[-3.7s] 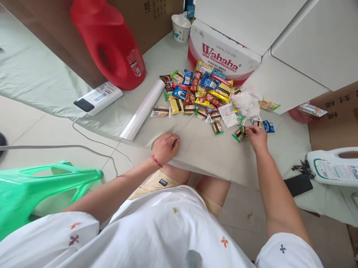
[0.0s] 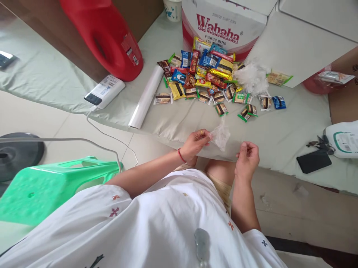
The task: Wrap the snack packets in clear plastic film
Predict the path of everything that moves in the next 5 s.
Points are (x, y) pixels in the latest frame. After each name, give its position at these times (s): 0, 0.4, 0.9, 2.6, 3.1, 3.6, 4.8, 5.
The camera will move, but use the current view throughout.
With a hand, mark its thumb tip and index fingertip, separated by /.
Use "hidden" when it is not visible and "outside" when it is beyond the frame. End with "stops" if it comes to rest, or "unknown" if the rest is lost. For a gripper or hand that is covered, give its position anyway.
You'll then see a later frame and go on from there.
clear plastic film sheet: (220, 136) (221, 132) (232, 130) (223, 136) (212, 135) (215, 142) (215, 143) (217, 138)
left hand: (215, 135)/(210, 139) (202, 129)/(198, 132) (197, 126)/(188, 121) (214, 131)/(208, 132) unknown
right hand: (243, 142)/(242, 143) (239, 139)/(239, 142) (244, 152)/(243, 155) (236, 143)/(240, 141) (235, 132)/(235, 136) (227, 131)/(228, 132) (225, 129)/(225, 130) (234, 125)/(234, 127)

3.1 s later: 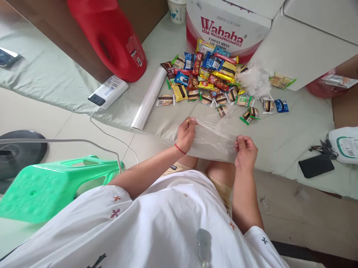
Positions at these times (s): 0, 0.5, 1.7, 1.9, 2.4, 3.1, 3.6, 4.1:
clear plastic film sheet: (215, 138) (218, 146) (218, 147) (219, 142) (207, 142) (211, 137) (209, 133) (209, 133)
small green-edged snack packet: (223, 111) (223, 111) (223, 111) (223, 111) (223, 111) (223, 111) (242, 99) (213, 131)
right hand: (238, 136)/(237, 140) (229, 134)/(230, 135) (227, 133)/(227, 133) (237, 129)/(237, 131) (234, 127)/(233, 129) (247, 128)/(246, 127) (235, 104)/(243, 104) (214, 127)/(226, 125)

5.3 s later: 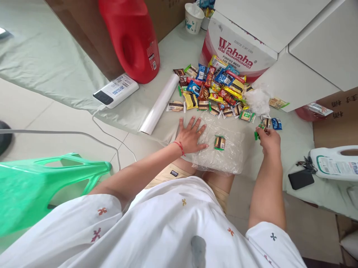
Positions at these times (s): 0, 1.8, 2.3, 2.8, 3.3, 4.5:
clear plastic film sheet: (217, 144) (230, 145) (233, 150) (229, 149) (223, 145) (221, 140)
pair of green-edged snack packets: (261, 130) (222, 146) (225, 150) (224, 151) (221, 148) (220, 141)
right hand: (253, 127)/(255, 131) (233, 166)/(231, 166) (231, 167)/(225, 173) (237, 143)/(239, 145) (218, 150)/(218, 146) (218, 152)/(215, 147)

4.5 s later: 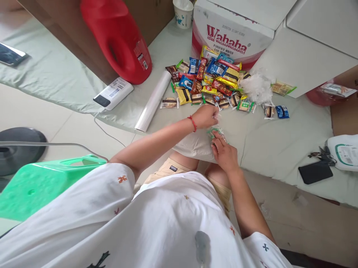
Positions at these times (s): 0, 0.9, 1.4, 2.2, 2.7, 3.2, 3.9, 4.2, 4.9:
clear plastic film sheet: (216, 132) (219, 151) (221, 143) (222, 141) (219, 148) (217, 152) (228, 147) (253, 157) hidden
pair of green-edged snack packets: (216, 134) (218, 140) (220, 143) (222, 140) (219, 148) (216, 153) (228, 147) (254, 157) hidden
left hand: (216, 123)/(216, 122) (220, 146)/(221, 147) (214, 150)/(219, 149) (219, 129)/(219, 133) (217, 134)/(220, 140) (223, 138)/(219, 150) (231, 156)/(227, 147) (211, 138)/(210, 138) (184, 128)/(187, 127)
right hand: (214, 145)/(211, 141) (223, 164)/(222, 153) (224, 137)/(223, 137) (227, 134)/(229, 137) (229, 142)/(226, 139) (221, 158)/(219, 146) (230, 152)/(228, 155) (258, 158)/(262, 167) unknown

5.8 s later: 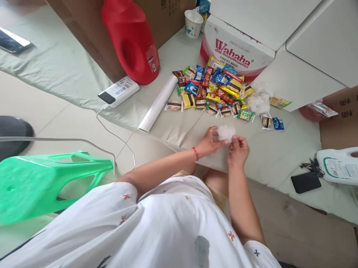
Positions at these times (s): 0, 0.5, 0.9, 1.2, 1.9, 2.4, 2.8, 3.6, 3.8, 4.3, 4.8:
clear plastic film sheet: (228, 134) (252, 143) (264, 153) (246, 149) (226, 136) (235, 147) (234, 151) (231, 152) (233, 151) (220, 145) (229, 145)
crumpled plastic film wad: (223, 132) (233, 136) (252, 112) (244, 118) stops
left hand: (226, 141)/(218, 129) (232, 138)/(228, 131) (255, 123)/(245, 110) (245, 150)/(237, 151) (221, 138)/(219, 141) (224, 143)/(219, 144) (226, 149)/(224, 151) (224, 144)/(219, 147) (222, 142)/(216, 148) (204, 121)/(203, 130) (217, 130)/(215, 140)
right hand: (236, 134)/(237, 139) (257, 150)/(255, 154) (269, 161)/(267, 166) (253, 161)/(250, 162) (248, 157)/(244, 161) (243, 158)/(243, 158) (250, 159)/(247, 161) (240, 160)/(239, 162) (236, 160)/(235, 156) (230, 169)/(230, 171) (214, 157)/(214, 151)

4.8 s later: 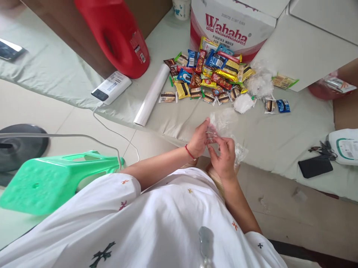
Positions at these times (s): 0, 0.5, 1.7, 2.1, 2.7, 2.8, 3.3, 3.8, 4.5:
clear plastic film sheet: (225, 132) (227, 133) (233, 141) (235, 135) (211, 143) (207, 142) (212, 135) (210, 133) (212, 131)
left hand: (211, 117)/(211, 129) (218, 131)/(215, 132) (226, 139)/(219, 135) (222, 131)/(219, 134) (188, 114)/(184, 119) (182, 111)/(179, 116) (195, 105)/(196, 105) (192, 104)/(192, 100) (202, 127)/(202, 112)
right hand: (210, 146)/(211, 140) (216, 142)/(217, 136) (228, 138)/(227, 142) (228, 140)/(227, 144) (239, 147)/(239, 151) (238, 142)/(240, 146) (247, 119)/(248, 119) (193, 153)/(190, 141) (207, 162)/(201, 159)

